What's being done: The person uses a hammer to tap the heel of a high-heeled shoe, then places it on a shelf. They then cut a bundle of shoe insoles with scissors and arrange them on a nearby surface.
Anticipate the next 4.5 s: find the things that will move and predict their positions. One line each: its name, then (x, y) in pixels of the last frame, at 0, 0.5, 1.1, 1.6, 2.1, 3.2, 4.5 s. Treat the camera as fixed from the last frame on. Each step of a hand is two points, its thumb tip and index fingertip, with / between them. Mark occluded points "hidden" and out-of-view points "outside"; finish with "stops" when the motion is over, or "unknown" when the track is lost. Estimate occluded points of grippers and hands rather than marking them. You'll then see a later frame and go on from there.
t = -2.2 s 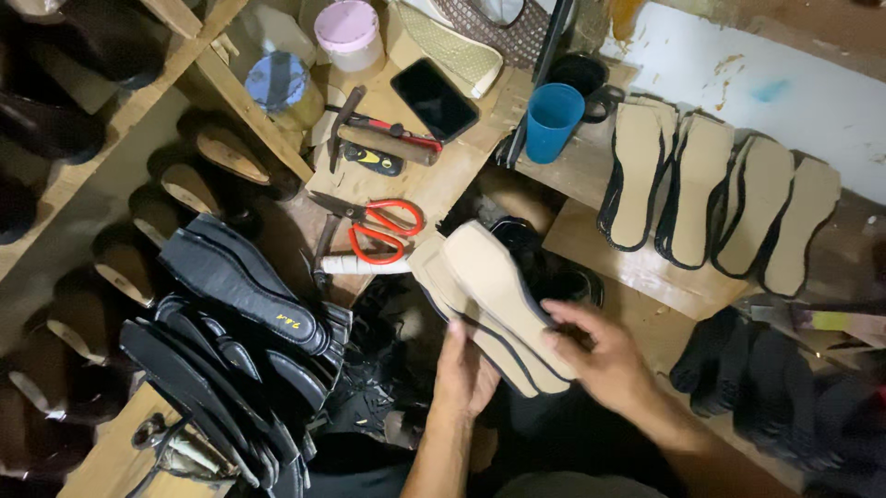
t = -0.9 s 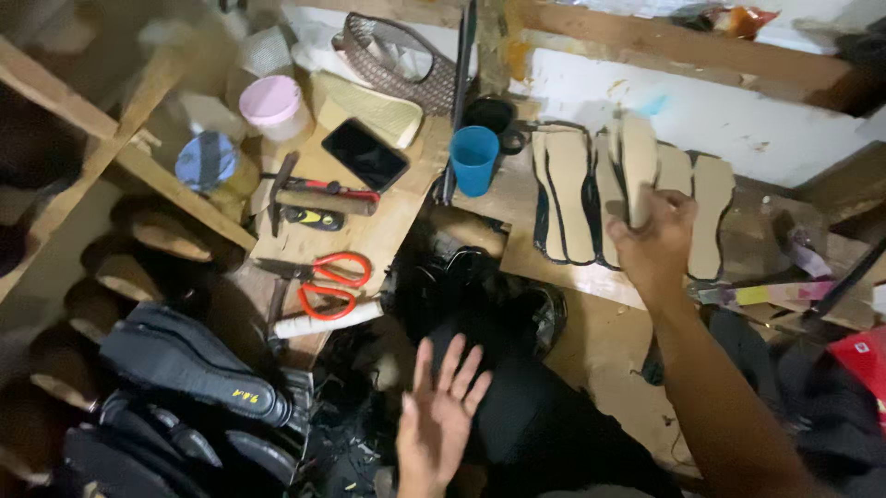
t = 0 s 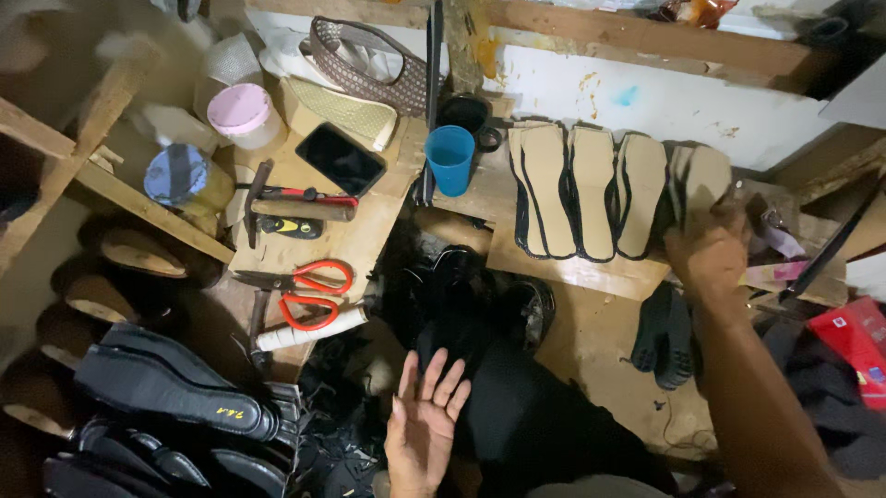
small stack of tan insoles: (703, 187) (701, 209) stops
black and tan insole: (169, 382) (169, 382) (169, 382) (160, 357) (257, 376) (372, 322) (605, 163)
tan insole with black edging: hidden hidden hidden hidden (259, 384) (365, 364) (404, 375)
left hand: (393, 398)/(416, 352) (398, 395)/(417, 350) (217, 440)/(181, 431) (210, 404)/(157, 402) (251, 399)/(285, 339) (333, 367)/(370, 329) (371, 376)/(411, 339)
right hand: (664, 224)/(690, 201) (609, 230)/(620, 207) (265, 369)/(257, 335) (207, 372)/(191, 308) (340, 435)/(314, 396) (426, 377)/(421, 325) (601, 175)/(606, 158)

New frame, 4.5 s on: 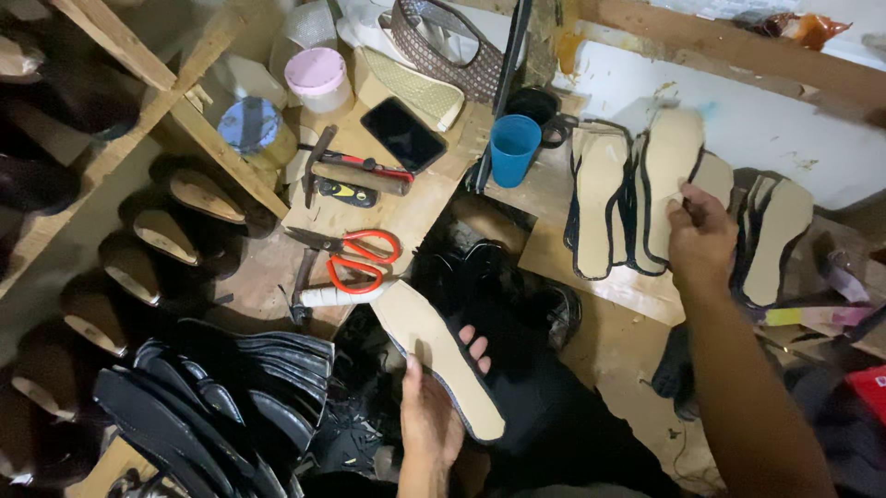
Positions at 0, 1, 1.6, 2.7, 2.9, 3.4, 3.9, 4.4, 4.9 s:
black and tan insole: (670, 183) (705, 223) (705, 223) hidden hidden hidden hidden hidden hidden
tan insole with black edging: (438, 360) (768, 201) (769, 241) hidden hidden hidden hidden hidden hidden
bundle of black and tan insoles: (187, 422) (187, 422) (187, 422) (187, 422) (188, 401) (186, 403) (194, 405) (183, 443) (136, 460)
left hand: (408, 355)/(448, 326) (411, 367)/(441, 335) (363, 396)/(388, 360) (256, 370)/(169, 386) (242, 382)/(165, 378) (226, 368)/(143, 363) (223, 371)/(129, 360) (175, 418)/(118, 404) (134, 474)/(120, 441)
right hand: (665, 194)/(673, 177) (760, 250)/(792, 228) (774, 268)/(795, 247) (561, 242)/(568, 213) (545, 258)/(550, 229) (507, 308)/(501, 277) (501, 331)/(495, 302) (497, 339)/(491, 309) (492, 346)/(482, 319)

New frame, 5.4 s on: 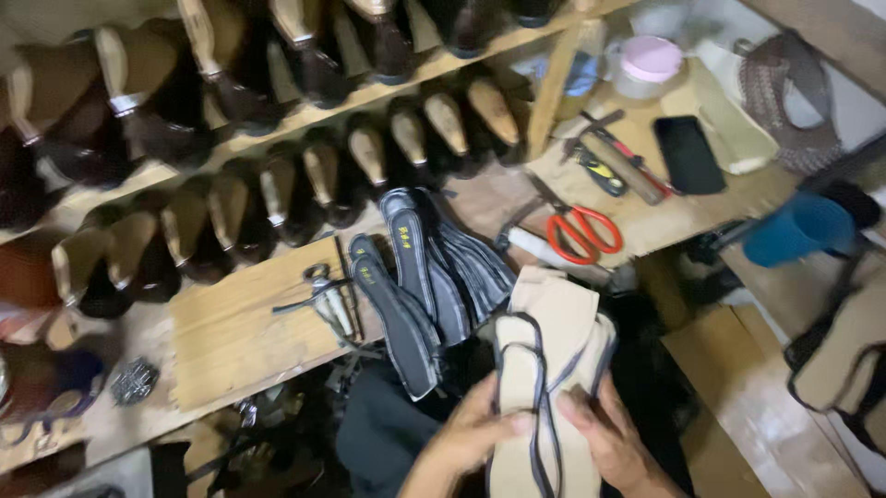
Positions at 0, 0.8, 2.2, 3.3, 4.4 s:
bundle of black and tan insoles: (548, 387) (571, 426) (593, 448) (560, 382) (562, 378)
left hand: (523, 414)/(521, 363) (546, 444)/(553, 416) (556, 432)/(586, 445) (546, 379)/(592, 379) (581, 430)/(590, 405)
right hand: (568, 399)/(576, 344) (601, 404)/(596, 372) (607, 432)/(642, 357) (706, 444)/(711, 410) (608, 455)/(663, 393)

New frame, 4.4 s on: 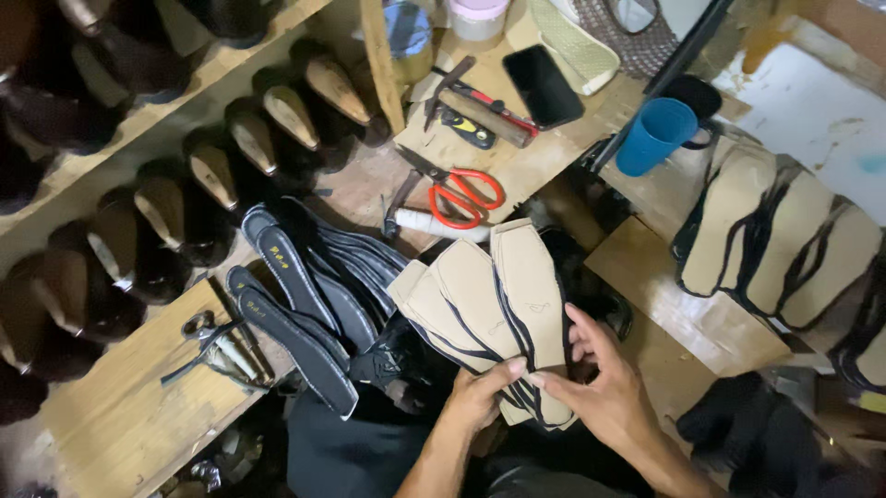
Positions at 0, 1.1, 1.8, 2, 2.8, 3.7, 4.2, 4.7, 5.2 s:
bundle of black and tan insoles: (485, 325) (502, 370) (504, 373) (502, 371) (508, 356) (463, 339) (496, 340) (503, 332) (504, 345)
tan insole with black edging: (533, 311) (844, 278) (842, 294) stops
tan insole with black edging: hidden hidden hidden hidden (590, 292) (632, 337) (542, 342) (576, 321) (546, 330)
left hand: (514, 366)/(521, 339) (514, 381)/(528, 356) (512, 383)/(529, 358) (506, 379)/(528, 359) (519, 367)/(527, 353) (483, 369)/(501, 349) (510, 368)/(519, 342) (518, 364)/(520, 338) (533, 371)/(536, 350)
right hand: (541, 381)/(574, 307) (855, 287)/(876, 280) (726, 294)/(765, 275) (724, 287)/(760, 267) (602, 347)/(598, 321) (607, 402)/(595, 383) (569, 372)/(568, 361) (586, 362)/(580, 341) (575, 362)/(572, 332)

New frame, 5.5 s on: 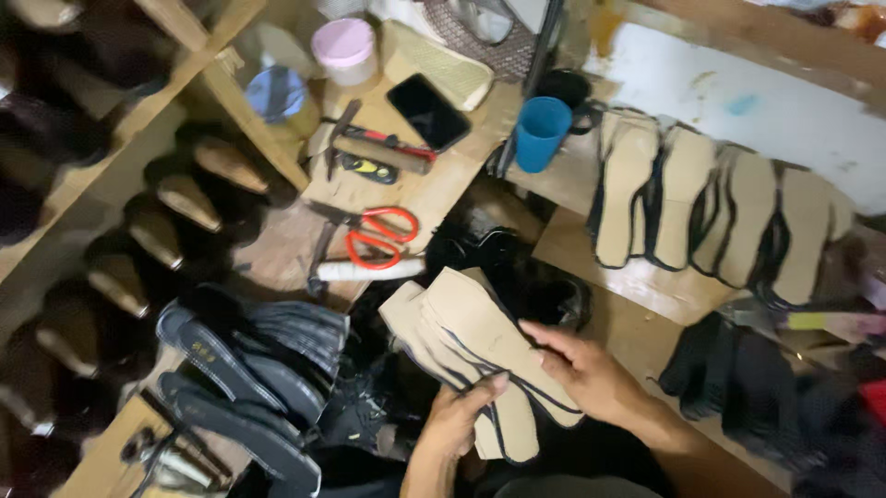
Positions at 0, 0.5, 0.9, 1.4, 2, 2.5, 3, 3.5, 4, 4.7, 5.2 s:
bundle of black and tan insoles: (473, 360) (452, 368) (445, 371) (460, 347) (462, 360) (466, 357) (452, 346) (496, 387) (473, 416) (425, 362) (456, 345)
tan insole with black edging: (498, 343) (781, 213) (744, 203) (734, 199) stops
tan insole with black edging: hidden hidden hidden (485, 331) (517, 292) (690, 184) (681, 192) stops
pair of tan insoles: hidden hidden hidden hidden hidden (487, 346) (512, 285) (504, 299) (500, 373) (508, 310) (458, 330)
left hand: (499, 378)/(501, 359) (484, 384)/(488, 356) (471, 388)/(480, 356) (491, 371)/(487, 346) (488, 382)/(480, 353) (492, 374)/(485, 349) (497, 381)/(505, 350) (507, 404)/(499, 357) (478, 443)/(493, 408) (436, 357)/(451, 348) (469, 356)/(475, 342)
right hand: (540, 351)/(530, 318) (775, 238)/(794, 215) (699, 220)/(727, 202) (543, 354)/(535, 321) (568, 322)/(570, 293) (672, 234)/(697, 204) (554, 327)/(548, 301) (558, 334)/(555, 321) (549, 377)/(541, 363) (545, 350)/(541, 338) (517, 357)/(512, 323)

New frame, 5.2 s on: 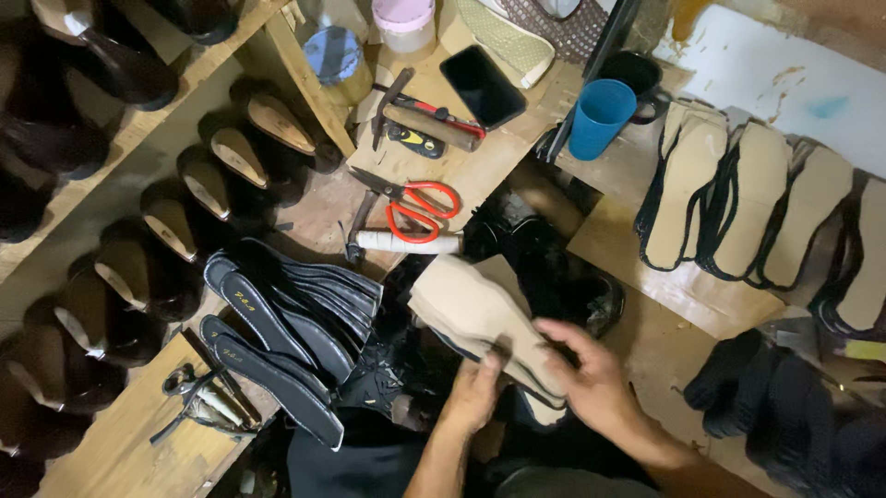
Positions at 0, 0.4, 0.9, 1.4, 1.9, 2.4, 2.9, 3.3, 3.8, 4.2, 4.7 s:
bundle of black and tan insoles: (485, 335) (475, 334) (510, 315) (532, 338) (538, 326) outside outside hidden hidden hidden hidden
stack of black insoles with white edges: (291, 325) (291, 325) (291, 325) (291, 325) (291, 325) (291, 325) (291, 325) (291, 325) (255, 304) (234, 322) (265, 299)
pair of tan insoles: (491, 321) (485, 342) (524, 321) (791, 223) (836, 211) (836, 211) (836, 211) hidden hidden hidden hidden
left hand: (495, 347)/(501, 334) (481, 334)/(486, 326) (530, 337)/(526, 364) (525, 345)/(530, 312) (504, 339)/(531, 308) (486, 354)/(501, 318) (494, 353)/(499, 325) (374, 374)/(349, 353) (325, 355)/(278, 342) (303, 346)/(262, 325) (285, 361)/(245, 329)
right hand: (546, 355)/(546, 320) (525, 404)/(520, 355) (557, 396)/(553, 350) (726, 293)/(748, 277) (627, 322)/(631, 299) (880, 296)/outside (726, 281)/(741, 262) (485, 309)/(480, 288) (336, 326)/(339, 272) (319, 352)/(304, 285) (342, 308)/(339, 252)

